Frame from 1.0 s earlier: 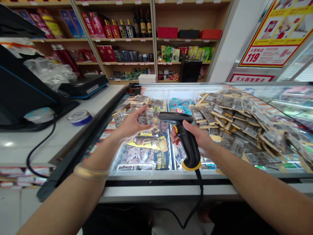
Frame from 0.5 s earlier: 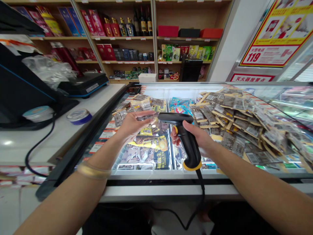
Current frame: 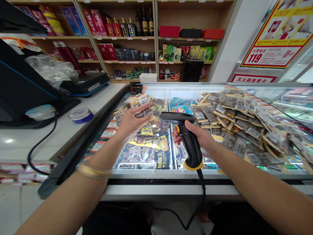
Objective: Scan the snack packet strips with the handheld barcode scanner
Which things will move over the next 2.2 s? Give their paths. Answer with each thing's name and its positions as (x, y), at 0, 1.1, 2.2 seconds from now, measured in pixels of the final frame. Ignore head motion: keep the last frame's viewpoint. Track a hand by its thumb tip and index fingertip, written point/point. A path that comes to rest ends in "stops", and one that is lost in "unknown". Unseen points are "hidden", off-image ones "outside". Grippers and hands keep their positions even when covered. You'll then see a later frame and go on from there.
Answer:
black and yellow barcode scanner: (188, 136) (187, 138) outside
clear snack packet with tan edge: (148, 116) (150, 118) (220, 87)
left hand: (155, 116)/(151, 104) (160, 126)/(156, 109) (234, 99)/(217, 73)
right hand: (185, 120)/(176, 134) (182, 124)/(176, 139) outside/(296, 116)

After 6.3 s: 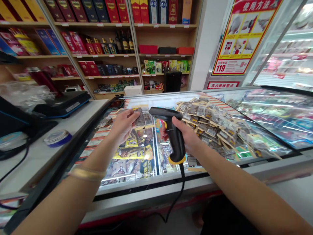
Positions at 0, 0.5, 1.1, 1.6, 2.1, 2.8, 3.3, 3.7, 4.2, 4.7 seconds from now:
black and yellow barcode scanner: (174, 131) (255, 116) (211, 119) (162, 136) (161, 139) (159, 145) (163, 137) (239, 117) (252, 119) (228, 118)
clear snack packet with tan edge: (143, 116) (201, 104) hidden hidden hidden hidden hidden hidden hidden hidden
clear snack packet with tan edge: hidden hidden hidden (123, 125) (127, 131) (130, 126) (138, 120) (191, 100) (207, 105) hidden
left hand: (143, 114)/(140, 114) (204, 101)/(198, 100) (147, 113)/(147, 109) (122, 126)/(120, 118) (125, 127)/(125, 126) (130, 125)/(125, 122) (135, 119)/(130, 116) (190, 102)/(188, 94) (203, 108)/(201, 97) (150, 111)/(148, 104)
right hand: (173, 117)/(165, 131) (267, 100)/(244, 112) (216, 102)/(201, 117) (158, 122)/(155, 135) (158, 126)/(155, 139) (153, 132)/(152, 145) (162, 122)/(157, 137) (245, 99)/(227, 113) (260, 103)/(241, 116) (235, 100)/(218, 113)

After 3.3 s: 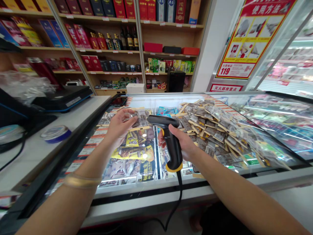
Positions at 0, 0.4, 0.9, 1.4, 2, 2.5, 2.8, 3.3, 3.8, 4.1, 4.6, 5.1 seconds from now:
black and yellow barcode scanner: (170, 138) (255, 123) (266, 125) (244, 123) (161, 137) (161, 141) (160, 145) (159, 147) (185, 125) (248, 110) (257, 116) (229, 112)
clear snack packet with tan edge: (142, 118) (200, 101) (215, 107) hidden hidden hidden hidden hidden hidden hidden hidden hidden
clear snack packet with tan edge: hidden hidden hidden hidden (111, 115) (127, 125) (128, 124) (131, 124) (154, 111) (180, 104) (185, 112) hidden
left hand: (139, 118)/(134, 113) (199, 103)/(197, 94) (211, 110)/(210, 99) (155, 110)/(153, 102) (113, 117)/(108, 112) (123, 121)/(118, 121) (130, 119)/(129, 118) (134, 121)/(132, 121) (155, 107)/(152, 104) (182, 102)/(181, 102) (183, 110)/(182, 106) (158, 107)/(155, 100)
right hand: (170, 123)/(163, 138) (265, 103)/(241, 117) (277, 109)/(253, 121) (254, 103)/(231, 117) (158, 122)/(154, 135) (157, 127)/(154, 141) (155, 131)/(153, 146) (153, 132)/(153, 147) (184, 109)/(175, 125) (257, 90)/(235, 106) (268, 97)/(246, 112) (236, 91)/(217, 108)

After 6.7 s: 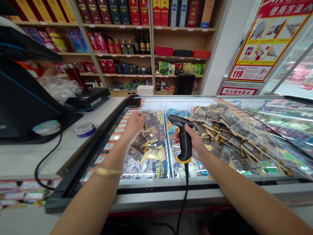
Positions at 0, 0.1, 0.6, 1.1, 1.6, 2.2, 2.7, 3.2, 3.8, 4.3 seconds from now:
black and yellow barcode scanner: (183, 135) (185, 135) (186, 138) (187, 137) (219, 134) (244, 148) (221, 141) (177, 143) (176, 149) (176, 148)
clear snack packet with tan edge: (151, 120) (153, 116) (159, 122) (161, 123) (182, 136) (200, 138) hidden hidden hidden hidden
clear snack packet with tan edge: hidden hidden hidden hidden hidden hidden hidden (141, 125) (151, 122) (153, 122)
left hand: (147, 116)/(146, 119) (144, 112)/(145, 115) (160, 126)/(155, 122) (161, 126)/(157, 121) (180, 139)/(177, 132) (198, 142)/(197, 130) (168, 123)/(164, 116) (145, 129)/(139, 120) (148, 123)/(149, 118) (148, 124)/(150, 118)
right hand: (184, 124)/(178, 135) (186, 123)/(180, 134) (188, 125)/(178, 135) (188, 124)/(179, 135) (227, 121)/(207, 131) (254, 137)/(231, 143) (228, 129)/(210, 137) (175, 131)/(171, 142) (173, 135)/(170, 147) (172, 135)/(169, 146)

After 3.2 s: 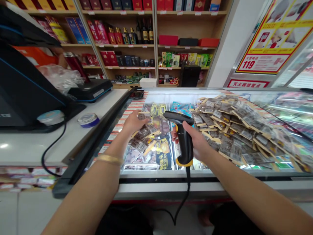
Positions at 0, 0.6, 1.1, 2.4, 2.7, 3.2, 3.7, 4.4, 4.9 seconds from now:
black and yellow barcode scanner: (183, 134) (182, 140) (182, 140) (259, 151) (210, 140) (180, 144) (180, 148) (198, 149) (278, 156)
clear snack packet with tan edge: (144, 117) (155, 113) (157, 113) (210, 135) hidden hidden hidden hidden hidden
clear snack packet with tan edge: hidden hidden hidden hidden hidden (144, 119) (143, 124) (155, 117) (224, 123)
left hand: (148, 121)/(142, 112) (151, 114)/(152, 109) (152, 114)/(153, 110) (196, 127)/(200, 122) (149, 112)/(149, 109) (152, 126)/(141, 118) (151, 118)/(144, 113) (162, 121)/(155, 113) (223, 128)/(230, 119)
right hand: (182, 121)/(176, 133) (179, 126)/(175, 138) (178, 125)/(173, 137) (270, 135)/(243, 143) (213, 124)/(197, 137) (177, 131)/(173, 142) (174, 136)/(171, 147) (200, 136)/(188, 148) (291, 140)/(260, 149)

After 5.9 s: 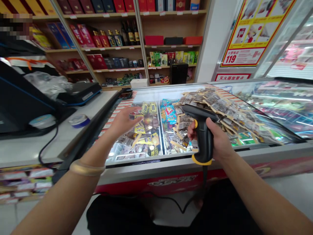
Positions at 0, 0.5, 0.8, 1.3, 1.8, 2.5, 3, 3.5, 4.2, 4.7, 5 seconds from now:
black and yellow barcode scanner: (203, 131) (165, 148) (165, 151) (163, 154) (161, 156) (205, 145) (237, 140) (235, 141) (198, 149) stops
clear snack packet with tan edge: (125, 140) (128, 138) (127, 133) (124, 129) (125, 129) (165, 114) (195, 119) (195, 119) hidden hidden hidden
left hand: (144, 119)/(143, 112) (136, 141)/(124, 132) (125, 132)/(118, 132) (126, 136)/(125, 130) (127, 136)/(123, 129) (160, 117)/(155, 110) (188, 110)/(183, 106) (179, 111)/(176, 106) (155, 145)/(153, 147) (153, 144)/(152, 144) (155, 143)/(155, 144)
right hand: (206, 117)/(194, 128) (162, 137)/(159, 148) (162, 142)/(159, 150) (159, 146)/(156, 154) (154, 150)/(154, 157) (209, 136)/(195, 142) (247, 130)/(228, 135) (242, 132)/(226, 137) (198, 142)/(190, 147) (199, 140)/(190, 145) (201, 140)/(191, 145)

